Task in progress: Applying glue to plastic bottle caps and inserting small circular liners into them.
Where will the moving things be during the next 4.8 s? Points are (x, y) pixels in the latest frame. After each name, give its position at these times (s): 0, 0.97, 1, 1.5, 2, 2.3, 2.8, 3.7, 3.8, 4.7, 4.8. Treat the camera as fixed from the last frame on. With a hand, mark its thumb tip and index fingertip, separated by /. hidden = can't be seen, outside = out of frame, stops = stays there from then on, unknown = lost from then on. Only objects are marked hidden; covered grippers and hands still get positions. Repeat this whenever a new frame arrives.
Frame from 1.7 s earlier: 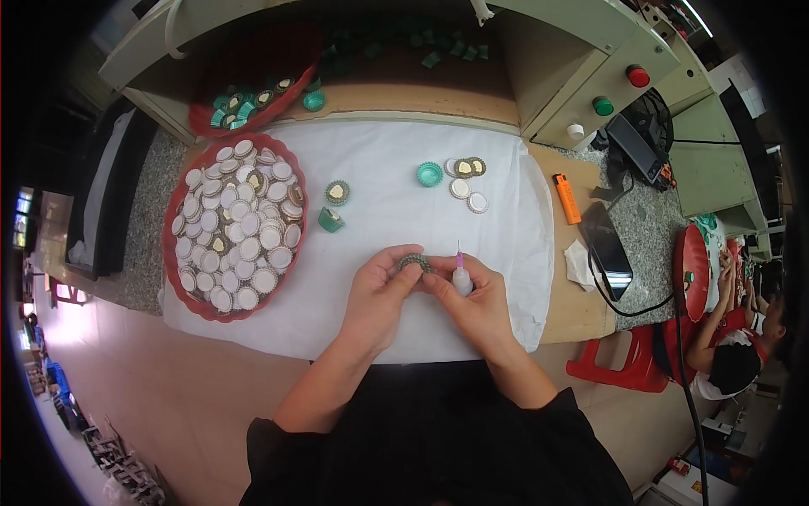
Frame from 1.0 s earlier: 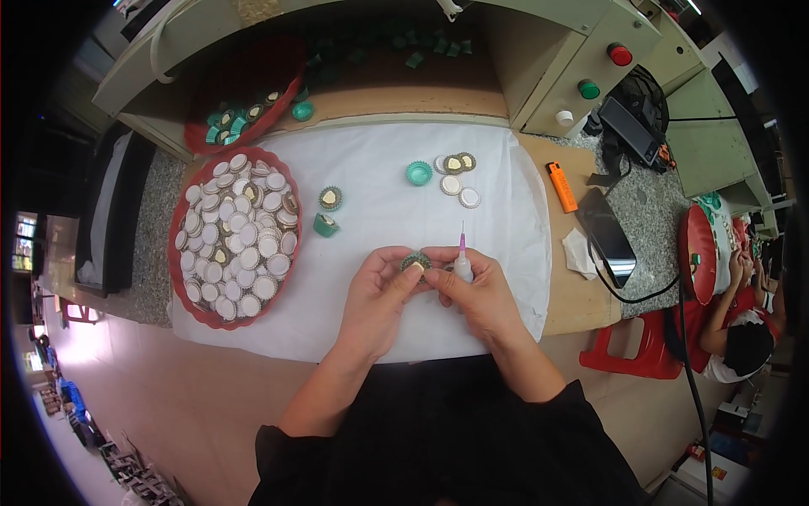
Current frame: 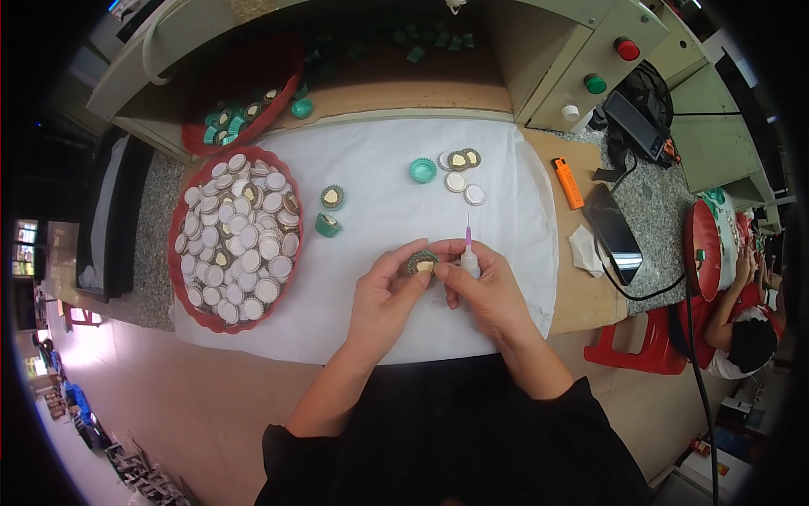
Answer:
glue bottle with purple needle tip: (469, 262) (471, 256) (473, 255) (494, 260) (494, 257) (493, 258) (515, 246) (502, 275) (495, 280) (480, 282) (481, 283)
green fluted cap with gold liner: (422, 264) (391, 254) (387, 252) (383, 238) (378, 225) stops
green fluted cap: (422, 170) (422, 170) (422, 170) (424, 168) (414, 262) (409, 266) (425, 268) (419, 258) stops
left hand: (428, 277)/(423, 248) (387, 262)/(386, 246) (381, 262)/(380, 243) (420, 180)/(410, 150) (414, 267)/(402, 246) (418, 273)/(422, 245) (408, 266)/(426, 250) (398, 262)/(420, 241) stops
right hand: (442, 265)/(436, 255) (453, 262)/(448, 252) (457, 261)/(451, 251) (495, 257)/(483, 239) (500, 258)/(496, 239) (490, 264)/(496, 245) (522, 249)/(518, 231) (489, 287)/(512, 260) (476, 294)/(505, 266) (456, 296)/(488, 271) (456, 296)/(489, 271)

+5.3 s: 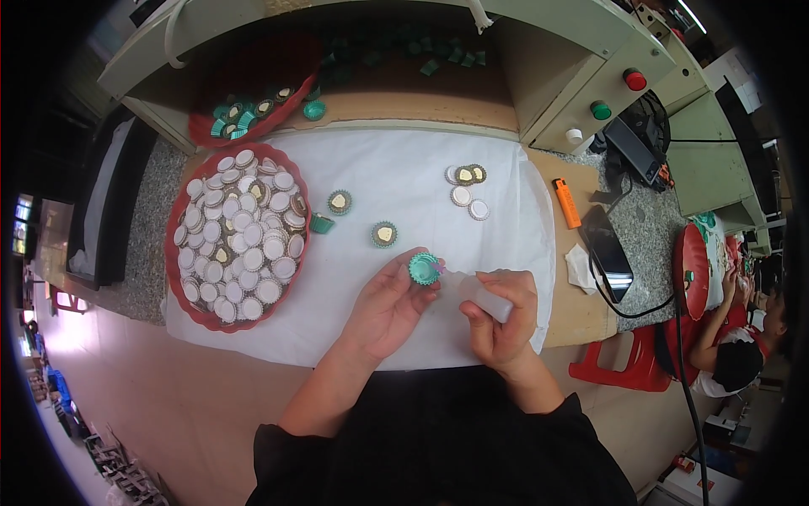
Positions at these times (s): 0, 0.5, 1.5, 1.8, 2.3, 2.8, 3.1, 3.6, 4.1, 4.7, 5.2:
glue bottle with purple needle tip: (482, 296) (488, 290) (500, 282) (495, 278) (493, 276) (499, 269) (537, 261) (535, 225) (487, 171) (496, 272) (493, 267)
green fluted cap: (425, 268) (426, 268) (425, 270) (425, 271) (425, 272) (431, 280) stops
round gold liner: (464, 175) (464, 175) (464, 175) (464, 175) (464, 175) (464, 175) (464, 175) (464, 175) (463, 174) (473, 222) (480, 263)
left hand: (403, 270)/(424, 254) (406, 270)/(424, 250) (406, 270)/(430, 254) (406, 270)/(430, 256) (406, 268)/(431, 257) (413, 271)/(436, 261) (415, 274)/(436, 261) (418, 279)/(438, 265) stops
right hand: (458, 306)/(492, 284) (468, 301)/(497, 279) (490, 289)/(507, 271) (484, 285)/(501, 267) (482, 281)/(496, 266) (485, 276)/(499, 256) (536, 267)/(533, 244) (529, 237)/(533, 214) (464, 181)/(487, 172) (502, 283)/(486, 266) (471, 277)/(496, 262)

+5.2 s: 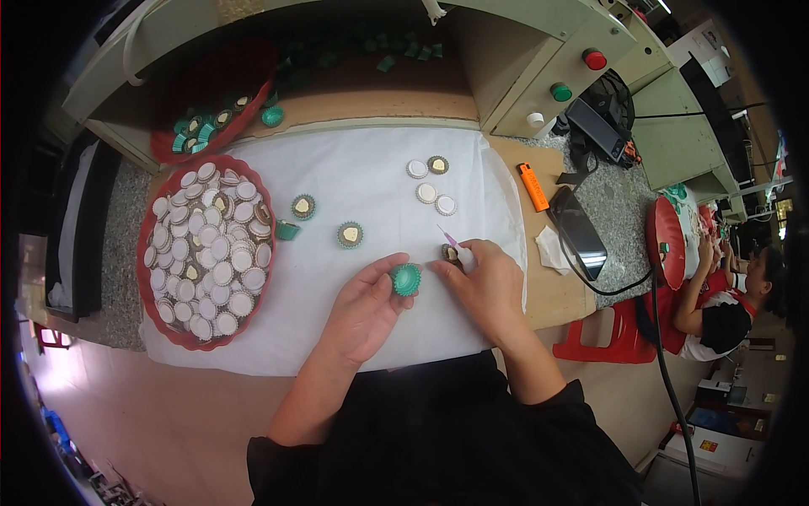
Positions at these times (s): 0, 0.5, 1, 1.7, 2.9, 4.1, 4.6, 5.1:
glue bottle with purple needle tip: (464, 257) (464, 257) (470, 275) (443, 289) (453, 303) (442, 288) (450, 277) (449, 278)
round gold liner: (450, 254) (446, 256) (432, 263) (409, 275) (411, 284) (397, 274) (404, 278) (406, 283)
right hand: (443, 269)/(466, 252) (448, 270)/(462, 249) (435, 281)/(443, 255) (411, 292)/(423, 263) (417, 298)/(427, 273) (413, 294)/(419, 266) (422, 280)/(416, 274) (421, 284)/(412, 272)

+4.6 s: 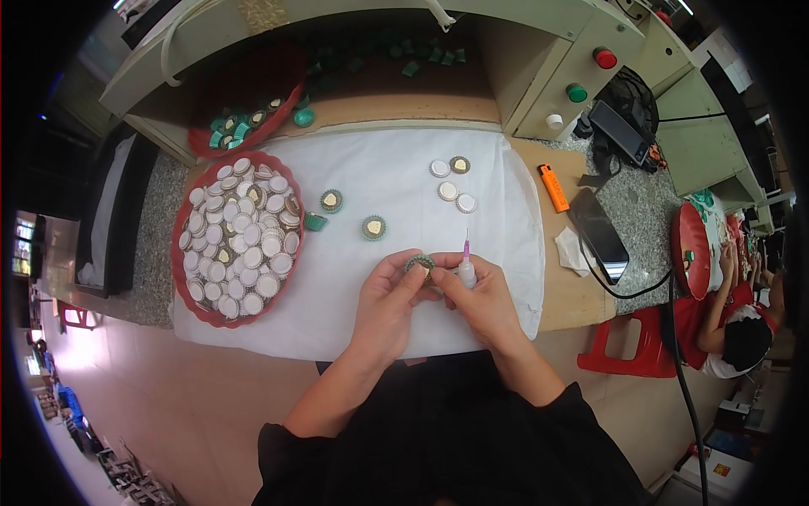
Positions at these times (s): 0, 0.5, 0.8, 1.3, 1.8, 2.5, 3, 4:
green fluted cap: (418, 267) (421, 272) (418, 273) (420, 266) (424, 271) (421, 274) (365, 259) (422, 269)
round gold liner: (421, 271) (422, 275) (420, 275) (420, 266) (424, 273) (421, 275) (366, 260) (423, 266)
left hand: (421, 272)/(423, 256) (425, 274)/(423, 261) (422, 270)/(426, 258) (420, 271)/(419, 249) (419, 273)/(420, 255) (417, 274)/(423, 254) (361, 262)/(359, 249) (417, 270)/(424, 255)
right hand: (439, 274)/(434, 268) (437, 277)/(431, 266) (433, 278)/(430, 266) (441, 271)/(435, 264) (435, 272)/(431, 265) (432, 277)/(431, 270) (454, 272)/(453, 261) (434, 266)/(434, 267)

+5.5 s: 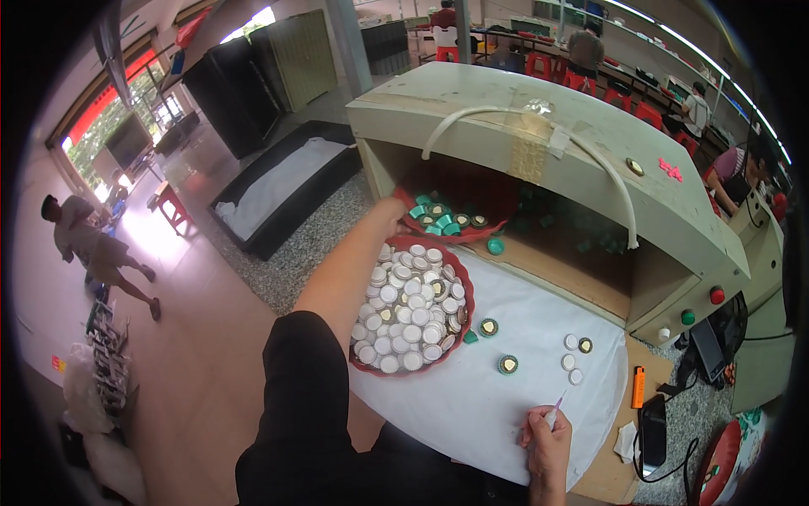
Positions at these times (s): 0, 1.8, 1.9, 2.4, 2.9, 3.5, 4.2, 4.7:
glue bottle with purple needle tip: (550, 419) (552, 405) (553, 407) (545, 417) (546, 422) (557, 445) stops
green fluted cap with gold liner: (488, 326) (488, 326) (488, 326) (488, 326) (488, 326) (488, 326) (467, 360) hidden
green fluted cap with gold liner: (470, 338) (470, 338) (470, 338) (470, 338) (470, 338) (470, 338) (454, 351) (470, 345)
red plastic tray of green caps: (458, 202) (198, 366) (232, 330) (309, 250) (306, 239) (313, 238) stops
left hand: (411, 211)/(416, 208) (181, 409)/(180, 394) (203, 373)/(205, 358) (274, 287)/(282, 280) (267, 282)/(266, 283) (514, 378)/(521, 348) (469, 396)/(478, 361) (483, 377)/(496, 350)
right hand: (536, 417)/(533, 418) (539, 397)/(538, 401) (539, 403)/(538, 406) (531, 414)/(529, 415) (530, 421)/(529, 415) (551, 453)/(553, 438) (557, 452)/(562, 436) (557, 452)/(561, 437)

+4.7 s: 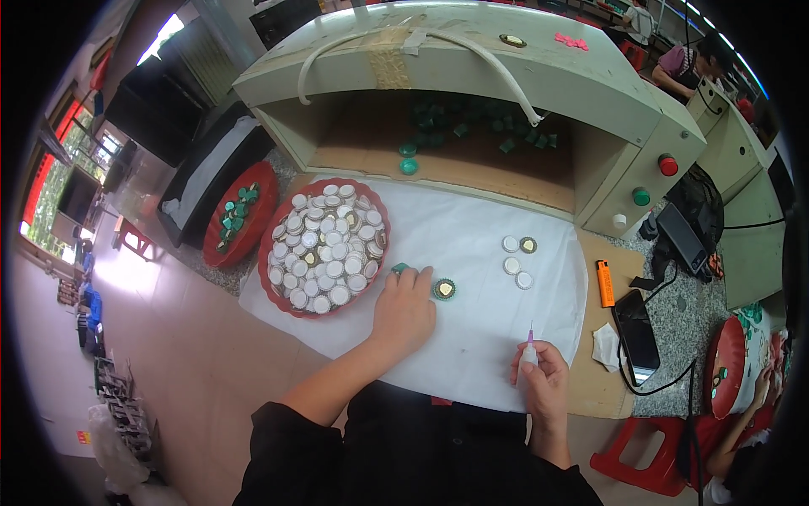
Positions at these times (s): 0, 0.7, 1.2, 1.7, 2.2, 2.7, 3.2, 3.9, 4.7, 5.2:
glue bottle with purple needle tip: (528, 359) (532, 363) (530, 359) (528, 365) (524, 374) (529, 365) (544, 368) (528, 366) (503, 352) (527, 342)
green fluted cap with gold liner: (444, 288) (459, 280) hidden hidden hidden hidden hidden hidden hidden hidden
green fluted cap: (408, 166) (408, 166) (408, 166) (408, 166) (408, 166) (408, 166) (408, 166) (453, 338) (469, 342) (461, 324)
green fluted cap: hidden hidden hidden hidden hidden (481, 239) (501, 309) stops
left hand: (424, 300)/(429, 269) (469, 297)/(468, 281) (250, 201)/(239, 200) (437, 151)/(408, 135) (453, 146)/(438, 127) (485, 255)/(479, 234) (460, 295)/(460, 261) (451, 349)/(444, 325) (462, 352)/(472, 328) (439, 313)/(469, 308)
right hand: (523, 368)/(524, 350) (533, 363)/(533, 347) (526, 366)/(526, 350) (524, 374)/(523, 357) (521, 382)/(518, 363) (527, 371)/(521, 356) (543, 371)/(540, 347) (539, 367)/(537, 351) (517, 351)/(509, 335) (528, 346)/(530, 327)

